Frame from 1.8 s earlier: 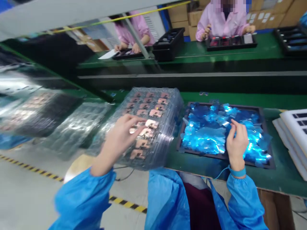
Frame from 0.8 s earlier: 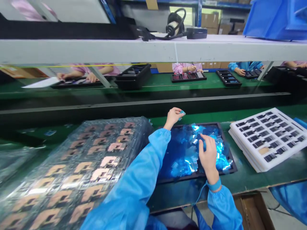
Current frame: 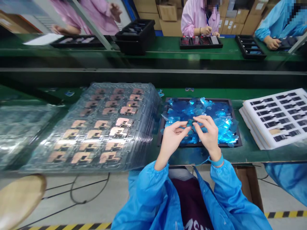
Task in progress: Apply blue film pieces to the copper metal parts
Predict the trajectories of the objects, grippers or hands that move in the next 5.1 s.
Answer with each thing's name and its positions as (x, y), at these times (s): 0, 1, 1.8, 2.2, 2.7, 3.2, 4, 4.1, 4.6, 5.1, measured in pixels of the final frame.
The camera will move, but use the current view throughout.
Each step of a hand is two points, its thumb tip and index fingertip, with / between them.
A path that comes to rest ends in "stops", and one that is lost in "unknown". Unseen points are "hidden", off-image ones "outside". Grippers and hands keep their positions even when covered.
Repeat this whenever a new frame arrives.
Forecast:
copper metal part: (190, 123) (162, 125) hidden hidden hidden hidden hidden hidden hidden hidden
copper metal part: (189, 89) (189, 89) (189, 89) (195, 87) (200, 84) (202, 114) (190, 116) (186, 116) (169, 118) (105, 156)
left hand: (193, 128)/(190, 124) (158, 124)/(160, 120) (107, 134)/(107, 131) (195, 88)/(198, 88) (202, 87)/(201, 87) (203, 118)/(202, 116) (190, 119)/(189, 116) (186, 117)/(185, 114) (162, 121)/(160, 117) (101, 151)/(107, 152)
right hand: (196, 122)/(192, 120) (201, 119)/(199, 118) (201, 117)/(199, 114) (207, 115)/(203, 114) (213, 113)/(210, 111) (206, 110)/(204, 112) (194, 119)/(189, 120) (193, 121)/(188, 122) (206, 114)/(204, 112) (205, 114)/(205, 112)

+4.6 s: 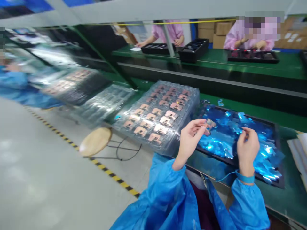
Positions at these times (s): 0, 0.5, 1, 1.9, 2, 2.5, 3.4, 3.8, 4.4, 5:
copper metal part: (209, 125) (154, 137) stops
copper metal part: (221, 102) (221, 102) (221, 102) (237, 109) (240, 121) (229, 133) (223, 128) (210, 119) (149, 110) hidden
left hand: (204, 126)/(202, 122) (154, 133)/(156, 135) (215, 118)/(218, 119) (238, 110)/(235, 105) (238, 123)/(237, 119) (227, 136)/(225, 141) (223, 130)/(222, 127) (211, 119)/(209, 117) (150, 110)/(149, 110) (176, 97)/(174, 95)
right hand: (244, 132)/(241, 129) (242, 132)/(241, 129) (243, 132)/(244, 125) (247, 128)/(248, 121) (241, 127)/(242, 120) (233, 131)/(229, 134) (226, 134)/(221, 133) (234, 132)/(232, 132) (238, 129)/(237, 124) (240, 129)/(243, 119)

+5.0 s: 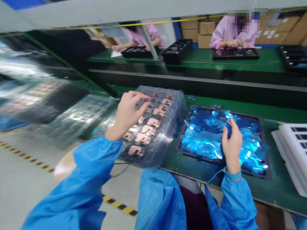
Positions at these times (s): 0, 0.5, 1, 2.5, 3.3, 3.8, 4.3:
copper metal part: hidden hidden (219, 119) (193, 124) (124, 127) hidden hidden
left hand: (157, 102)/(156, 100) (225, 103)/(222, 102) (217, 120)/(216, 120) (193, 126)/(191, 124) (128, 124)/(129, 124) (129, 117)/(135, 116) (214, 99)/(217, 98)
right hand: (227, 128)/(230, 118) (225, 130)/(224, 122) (223, 127)/(224, 120) (210, 140)/(206, 140) (221, 131)/(224, 123) (221, 131)/(223, 125) (229, 131)/(226, 128)

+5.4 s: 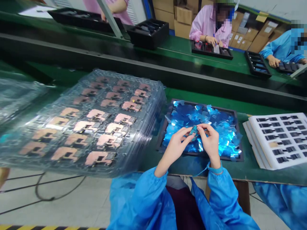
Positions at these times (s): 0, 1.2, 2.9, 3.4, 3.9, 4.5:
copper metal part: (194, 130) (183, 126) (61, 144) hidden hidden hidden
left hand: (194, 135)/(196, 129) (183, 128)/(182, 124) (50, 144)/(57, 141) (76, 136)/(81, 136) (179, 89)/(180, 90) (191, 88)/(189, 88)
right hand: (198, 127)/(196, 128) (191, 132)/(186, 133) (192, 125)/(193, 116) (192, 125)/(193, 115) (196, 120)/(194, 116) (208, 125)/(205, 119)

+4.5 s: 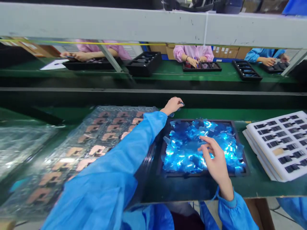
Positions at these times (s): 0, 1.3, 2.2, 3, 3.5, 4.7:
copper metal part: (182, 105) (167, 170) (157, 169) (70, 198) hidden hidden
copper metal part: hidden hidden hidden (186, 114) (186, 114) (172, 148)
left hand: (185, 105)/(184, 106) (169, 181)/(169, 168) (153, 178)/(159, 165) (66, 195)/(78, 191) (165, 122)/(169, 123) (170, 167)/(161, 158)
right hand: (203, 144)/(199, 138) (171, 168)/(167, 166) (190, 146)/(190, 144) (189, 144)/(191, 134) (186, 151)/(182, 142) (173, 169)/(175, 163)

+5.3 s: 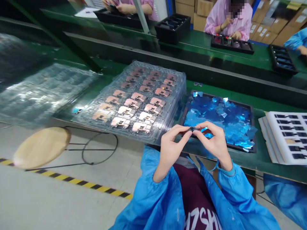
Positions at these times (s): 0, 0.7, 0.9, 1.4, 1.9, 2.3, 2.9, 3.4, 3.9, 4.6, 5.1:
copper metal part: (193, 130) (190, 127) (188, 125) (168, 120) (105, 100) hidden hidden hidden hidden hidden hidden
copper metal part: (198, 84) (198, 84) (198, 84) (198, 84) (198, 84) (198, 84) (198, 84) (220, 81) (211, 107) (196, 116) (188, 116)
left hand: (191, 131)/(191, 130) (190, 133)/(190, 127) (187, 131)/(186, 125) (159, 117)/(158, 114) (100, 96)/(104, 97) (119, 91)/(123, 92) (199, 78)/(199, 78) (214, 88)/(214, 88) (205, 115)/(205, 112) (198, 123)/(195, 119) (188, 119)/(189, 115)
right hand: (194, 131)/(194, 131) (194, 128)/(188, 126) (195, 131)/(188, 131) (211, 114)/(210, 114) (211, 112)/(213, 105) (213, 114)/(212, 111) (218, 108)/(214, 108) (222, 110)/(218, 108) (206, 114)/(207, 113) (200, 118)/(196, 116) (199, 126)/(194, 126)

